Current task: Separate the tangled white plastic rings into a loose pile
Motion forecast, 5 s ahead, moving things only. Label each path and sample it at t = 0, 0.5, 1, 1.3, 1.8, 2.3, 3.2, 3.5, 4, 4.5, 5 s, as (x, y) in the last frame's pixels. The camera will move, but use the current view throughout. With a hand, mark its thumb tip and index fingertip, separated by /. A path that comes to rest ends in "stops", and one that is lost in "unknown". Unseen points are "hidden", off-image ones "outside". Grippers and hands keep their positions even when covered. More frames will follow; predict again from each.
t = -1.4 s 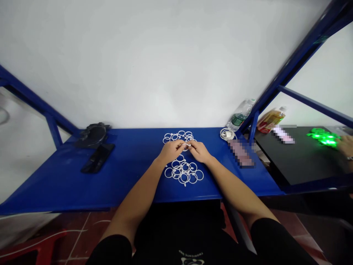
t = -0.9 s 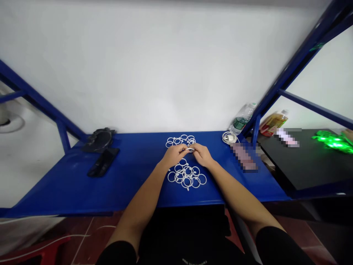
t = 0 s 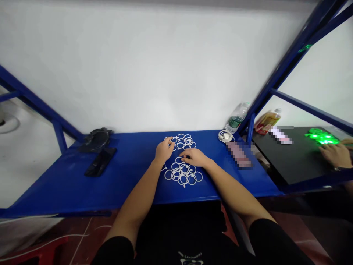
white plastic ring: (179, 160) (182, 154) (183, 152) (183, 152) (186, 145) (186, 146) hidden hidden hidden hidden hidden
white plastic ring: (163, 166) (163, 166) (163, 166) (163, 166) (163, 166) (167, 157) (184, 150) (184, 146) (180, 148) (178, 152) (185, 148)
left hand: (173, 142)/(173, 138) (178, 153)/(183, 153) (184, 151)/(185, 153) (183, 148)/(183, 153) (177, 145)/(176, 139) (167, 157)/(165, 159) (181, 150)/(183, 150) (181, 148)/(181, 148) (178, 154)/(178, 151) (176, 148)/(177, 149) (182, 148)/(183, 147)
right hand: (182, 159)/(179, 157) (183, 160)/(182, 157) (185, 151)/(185, 152) (185, 150)/(184, 153) (190, 147)/(185, 145) (185, 148)/(184, 146) (188, 151)/(184, 152) (189, 149)/(181, 145) (187, 150)/(181, 150) (186, 150)/(182, 148) (189, 150)/(185, 152)

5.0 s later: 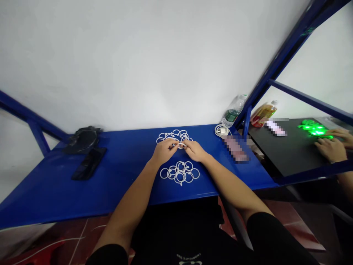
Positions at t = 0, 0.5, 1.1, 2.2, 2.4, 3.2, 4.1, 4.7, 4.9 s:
white plastic ring: (181, 146) (180, 148) (177, 148) (176, 149) (180, 146) (171, 142) hidden hidden hidden
white plastic ring: hidden hidden hidden (180, 166) (180, 166) (181, 166) (179, 147) stops
left hand: (178, 145)/(179, 144) (178, 145)/(179, 145) (175, 145)/(177, 146) (175, 144)/(176, 145) (177, 145)/(177, 146) (173, 144)/(173, 138) (176, 146)/(179, 143) stops
right hand: (185, 147)/(181, 149) (185, 149)/(178, 148) (187, 147)/(178, 145) (180, 148)/(179, 150) (184, 146)/(180, 146) (180, 163)/(177, 160) (180, 147)/(183, 148) stops

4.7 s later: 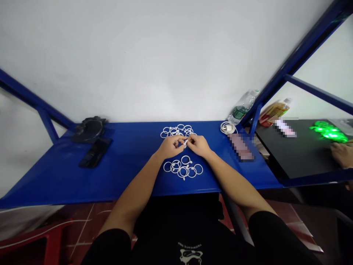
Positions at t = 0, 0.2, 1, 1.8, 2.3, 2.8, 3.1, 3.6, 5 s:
white plastic ring: (185, 143) (184, 142) (184, 140) (189, 135) hidden hidden hidden hidden hidden
white plastic ring: (176, 163) (176, 163) (176, 163) (176, 163) (181, 145) (180, 144) (182, 143) (186, 142) hidden
white plastic ring: (185, 160) (185, 160) (185, 160) (185, 160) (182, 148) (184, 154) (184, 154) (184, 154) (188, 147)
left hand: (183, 145)/(186, 139) (182, 140)/(185, 140) (181, 141)/(185, 140) (184, 146)/(185, 141) (180, 143)/(180, 146) (178, 142)/(179, 144) (180, 139)/(180, 140) (184, 140)/(185, 141) (185, 145)/(184, 148)
right hand: (187, 142)/(188, 143) (186, 141)/(189, 143) (185, 142)/(189, 145) (189, 137)/(189, 134) (185, 141)/(184, 141) (184, 142)/(184, 146) (185, 141)/(185, 144) (189, 142)/(185, 145) (188, 144)/(188, 145)

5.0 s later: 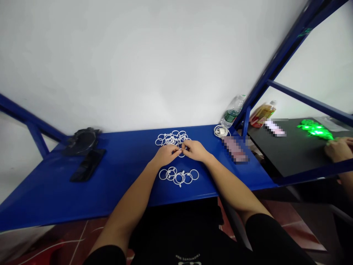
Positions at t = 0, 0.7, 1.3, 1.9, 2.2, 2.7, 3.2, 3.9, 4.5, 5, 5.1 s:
white plastic ring: (181, 152) (179, 146) (181, 147) (184, 142) (182, 144) hidden hidden hidden hidden hidden hidden
white plastic ring: (172, 171) (172, 171) (172, 171) (172, 171) (173, 166) (177, 152) (175, 150) (179, 150) (180, 145) (161, 139) (161, 140)
white plastic ring: (171, 175) (171, 175) (171, 175) (171, 175) (171, 169) (181, 165) stops
left hand: (180, 151)/(179, 154) (176, 145)/(176, 148) (178, 148)/(179, 151) (170, 170)/(172, 160) (173, 163)/(173, 164) (175, 151)/(178, 149) (174, 150)/(177, 146) (178, 146)/(178, 150) (177, 145)/(177, 147) (164, 137)/(165, 136) (167, 139)/(168, 138)
right hand: (183, 150)/(183, 150) (183, 146)/(179, 146) (187, 146)/(181, 148) (183, 144)/(180, 138) (182, 145)/(180, 144) (182, 148)/(177, 146) (179, 152)/(174, 149) (181, 149)/(180, 150) (184, 147)/(178, 142) (180, 162)/(176, 157) (179, 159)/(177, 157)

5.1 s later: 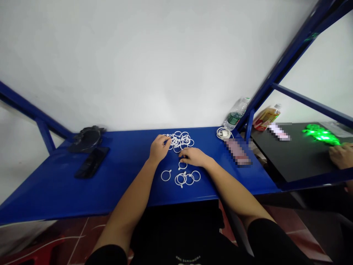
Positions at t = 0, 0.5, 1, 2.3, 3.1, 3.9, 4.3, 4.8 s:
white plastic ring: (183, 164) (182, 156) (183, 157) (180, 150) (178, 150) (182, 147) hidden hidden
white plastic ring: (166, 175) (166, 175) (166, 175) (166, 175) (166, 175) (176, 162) (180, 154) (181, 150)
left hand: (170, 140)/(171, 139) (179, 148)/(180, 151) (178, 149)/(180, 149) (179, 148)/(181, 145) (175, 147)/(180, 146) (178, 158)/(176, 160) (179, 152)/(180, 153) (182, 151)/(181, 152)
right hand: (181, 161)/(179, 158) (181, 153)/(181, 151) (186, 153)/(179, 150) (183, 149)/(183, 149) (181, 150)/(182, 152) (184, 148)/(182, 148) (184, 151)/(181, 152) (186, 151)/(182, 153)

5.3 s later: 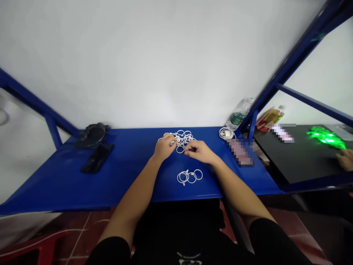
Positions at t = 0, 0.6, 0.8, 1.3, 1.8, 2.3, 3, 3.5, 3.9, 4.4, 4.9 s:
white plastic ring: (184, 176) (183, 175) (180, 166) (186, 151) (184, 147) (184, 147) (190, 137) hidden hidden hidden hidden
white plastic ring: (181, 177) (181, 177) (179, 170) (181, 161) (181, 162) (181, 162) (181, 162) (182, 151) (182, 148) (185, 147) (186, 147)
left hand: (176, 141)/(176, 142) (177, 143)/(178, 143) (178, 142)/(179, 144) (185, 152)/(186, 153) (180, 146)/(184, 144) (182, 150)/(186, 149) (180, 147)/(182, 143) (178, 148)/(179, 150) (181, 145)/(183, 143) (182, 146)/(183, 146) (183, 146)/(184, 149)
right hand: (184, 153)/(184, 152) (179, 171)/(180, 169) (182, 164)/(183, 165) (189, 150)/(188, 151) (187, 149)/(185, 148) (187, 150)/(185, 149) (190, 143)/(189, 143) (187, 142)/(187, 141) (185, 145)/(185, 148) (190, 148)/(185, 149) (190, 148)/(185, 149)

